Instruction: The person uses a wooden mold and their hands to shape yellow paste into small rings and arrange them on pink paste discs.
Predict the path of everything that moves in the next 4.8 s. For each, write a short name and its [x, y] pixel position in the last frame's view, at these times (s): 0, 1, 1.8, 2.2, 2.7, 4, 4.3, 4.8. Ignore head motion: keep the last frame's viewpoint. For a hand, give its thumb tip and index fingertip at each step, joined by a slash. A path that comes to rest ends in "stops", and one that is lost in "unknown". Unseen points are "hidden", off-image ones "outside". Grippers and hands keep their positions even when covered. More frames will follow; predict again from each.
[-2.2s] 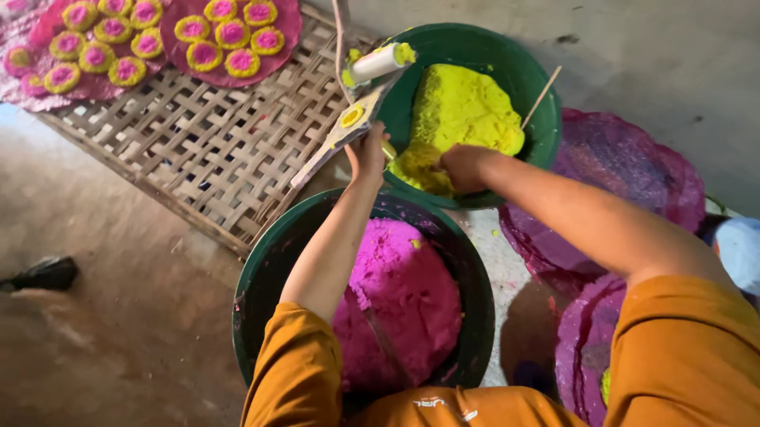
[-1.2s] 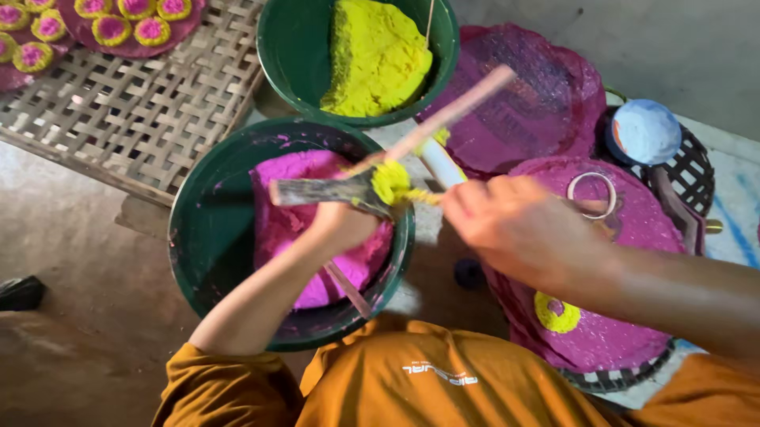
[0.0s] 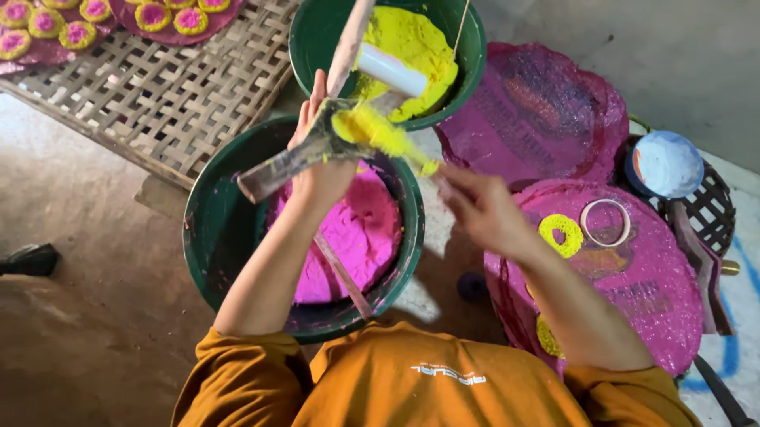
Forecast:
wooden press mold with brass tube: [338, 125] [471, 195] [589, 300] [733, 356] [692, 320] [585, 246] [595, 245] [569, 239]
wooden spatula for yellow paste: [416, 158] [404, 75] stops
round tray lined with pink discs: [600, 282] [600, 282] [600, 282] [558, 270] [575, 276] [597, 281] stops
left hand: [360, 135]/[356, 108] [457, 240]/[474, 211] [566, 320]/[600, 291] [535, 180]/[523, 178] [495, 269]/[470, 232] [512, 148]/[533, 163] [529, 152]/[542, 165] [514, 143]/[528, 160]
right hand: [438, 191]/[428, 164] [643, 169]/[598, 97] [639, 389]/[590, 302] outside/[663, 364] [684, 397]/[642, 342] [631, 274]/[598, 310] [635, 269]/[610, 296] [603, 264]/[583, 298]

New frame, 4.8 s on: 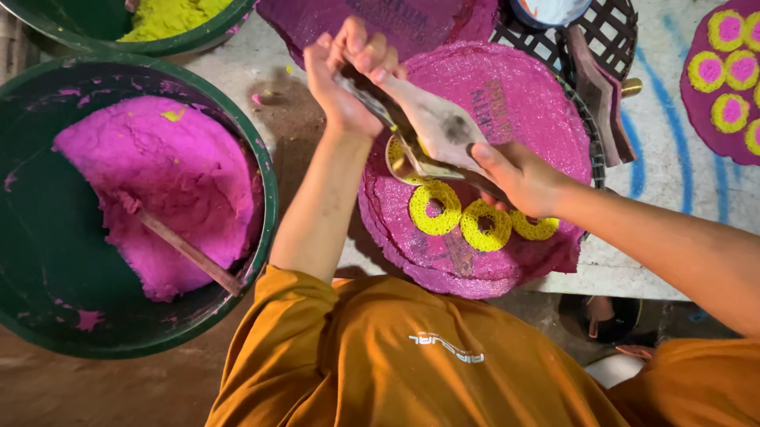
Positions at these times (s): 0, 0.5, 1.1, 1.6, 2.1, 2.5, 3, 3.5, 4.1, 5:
wooden press mold with brass tube: [437, 133] [607, 143] [642, 201] [671, 206] [659, 195] [649, 198] [651, 201] [646, 195] [651, 204] [657, 214]
white plastic ring: [410, 160] [417, 146] [409, 151] [409, 154] [409, 154] [416, 150] [444, 98] stops
left hand: [329, 36]/[353, 53] [429, 169]/[427, 117] [434, 145]/[431, 141] outside [365, 121]/[378, 78] [403, 181]/[426, 109] [407, 87]/[396, 49] [372, 132]/[378, 126] [442, 214]/[475, 192] [450, 204]/[476, 184]
right hand: [481, 147]/[480, 188] [669, 209]/[573, 184] [678, 271]/[596, 226] [696, 280]/[622, 228] [682, 268]/[606, 221] [673, 270]/[598, 226] [674, 273]/[596, 229] [670, 267]/[596, 211] [678, 283]/[605, 216] [679, 291]/[607, 224]

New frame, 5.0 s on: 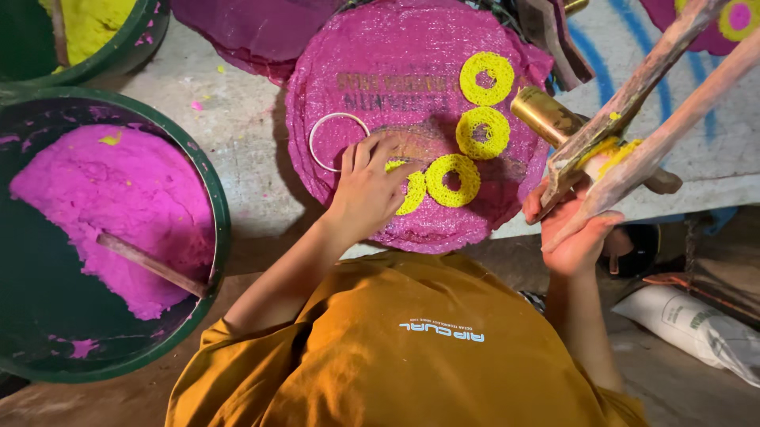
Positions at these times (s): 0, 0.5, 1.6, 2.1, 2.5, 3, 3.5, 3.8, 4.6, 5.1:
wooden press mold with brass tube: [596, 154] [548, 133] [373, 128] [355, 119] [439, 88] [536, 110] [540, 117] [537, 119] [531, 113] [528, 109]
white plastic ring: [340, 142] [355, 146] [352, 156] [352, 156] [352, 156] [363, 156] [360, 160] [354, 159] [347, 98] [346, 94]
left hand: [396, 187]/[417, 161] [362, 180]/[360, 173] [238, 86]/[274, 98] [216, 66]/[256, 85] [338, 114]/[354, 100] [369, 176]/[382, 148] [368, 174]/[379, 153] [357, 180]/[347, 121] [353, 130]/[347, 73] [334, 125]/[346, 108]
right hand: [627, 228]/[555, 174] [587, 205]/[517, 165] [404, 121]/[446, 155] [386, 122]/[403, 135] [487, 99]/[490, 135] [586, 145]/[516, 169] [586, 155]/[515, 175] [580, 157]/[509, 173] [570, 163]/[500, 172] [565, 162]/[499, 169]

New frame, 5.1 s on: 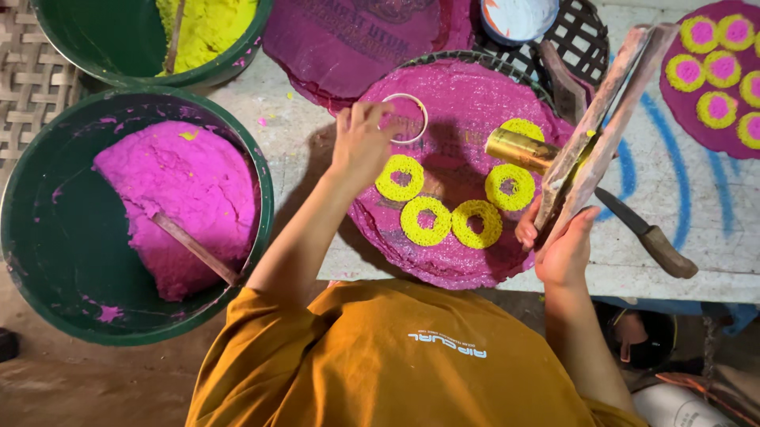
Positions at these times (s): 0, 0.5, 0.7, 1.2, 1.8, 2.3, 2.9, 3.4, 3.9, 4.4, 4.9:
wooden press mold with brass tube: [576, 160] [567, 153] [563, 129] [359, 267] [59, 318] outside outside outside outside [96, 212] [116, 200]
white plastic ring: [403, 119] [295, 30] [412, 93] [401, 127] stops
wooden spatula for yellow paste: [175, 39] [175, 39] [175, 39] [175, 39] [175, 39] [175, 39] [158, 15] [179, 80] [164, 100] [121, 208] [158, 187]
left hand: [388, 145]/[402, 132] [298, 58]/[297, 50] [404, 114]/[405, 111] [368, 253]/[383, 227] [57, 328]/[99, 307] [42, 213]/[52, 199] outside [25, 224]/[9, 213] outside [122, 216]/[95, 182] [137, 209]/[94, 163]
right hand: [606, 215]/[537, 211] [599, 196]/[530, 198] [589, 189]/[522, 187] [420, 282]/[410, 205] [146, 308]/[171, 267] [46, 13]/outside [175, 10]/[149, 11] [200, 81]/[174, 81] [142, 80]/[146, 85] [90, 213]/[77, 203] [114, 208]/[103, 193]

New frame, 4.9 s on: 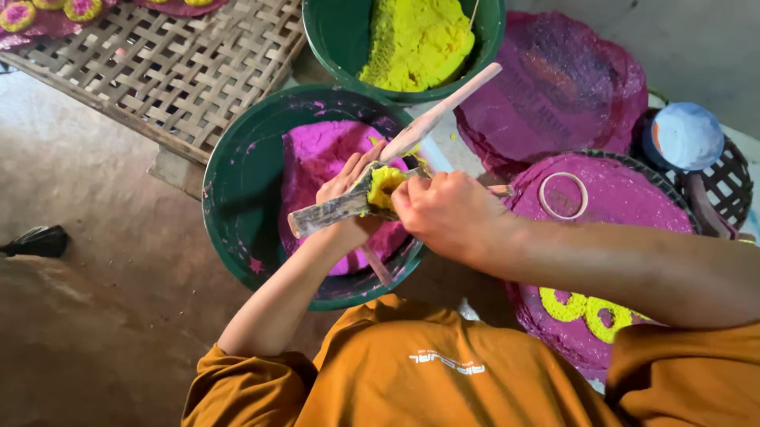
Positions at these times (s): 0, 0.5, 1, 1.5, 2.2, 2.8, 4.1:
wooden press mold with brass tube: [380, 187] [332, 131] [328, 121] [378, 111] [574, 316] outside [659, 284]
wooden spatula for yellow paste: [410, 190] [386, 174] [387, 165] [427, 137] [487, 95] stops
left hand: [388, 200]/[384, 155] [348, 139]/[333, 106] [341, 122]/[312, 90] [390, 169]/[403, 141] [562, 331]/[579, 316] [576, 208]/[585, 176] [589, 189]/[618, 186]
right hand: [420, 203]/[416, 188] [415, 202]/[399, 168] [402, 190]/[397, 165] [503, 58]/outside [619, 359]/[662, 333] [727, 401]/[705, 335] [713, 314]/[651, 333]

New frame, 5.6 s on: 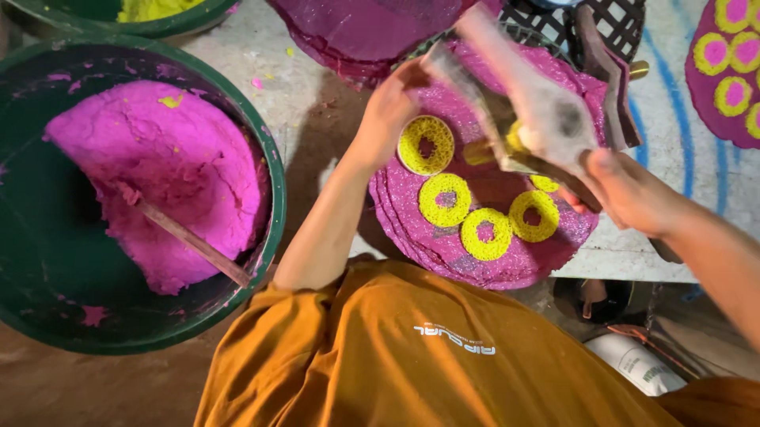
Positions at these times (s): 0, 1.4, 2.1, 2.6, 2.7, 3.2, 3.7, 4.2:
wooden press mold with brass tube: [534, 130] [555, 178] [538, 136] [531, 152] [555, 148] [667, 195] [675, 235] [481, 258]
white plastic ring: [425, 145] [425, 145] [425, 145] [425, 145] [425, 145] [515, 171] [498, 113] [528, 128]
left hand: [420, 100]/[431, 56] [470, 54]/[510, 79] [461, 49]/[471, 68] [462, 60]/[471, 76] [485, 65]/[497, 77] [475, 198]/[521, 130] [469, 148]/[499, 75] [482, 295]/[529, 243]
right hand: [596, 150]/[569, 189] [606, 201]/[576, 250] [576, 158]/[576, 173] [574, 168]/[578, 204] [604, 173]/[610, 214] [716, 253]/[624, 238] [705, 291]/[618, 270] [534, 332]/[571, 274]

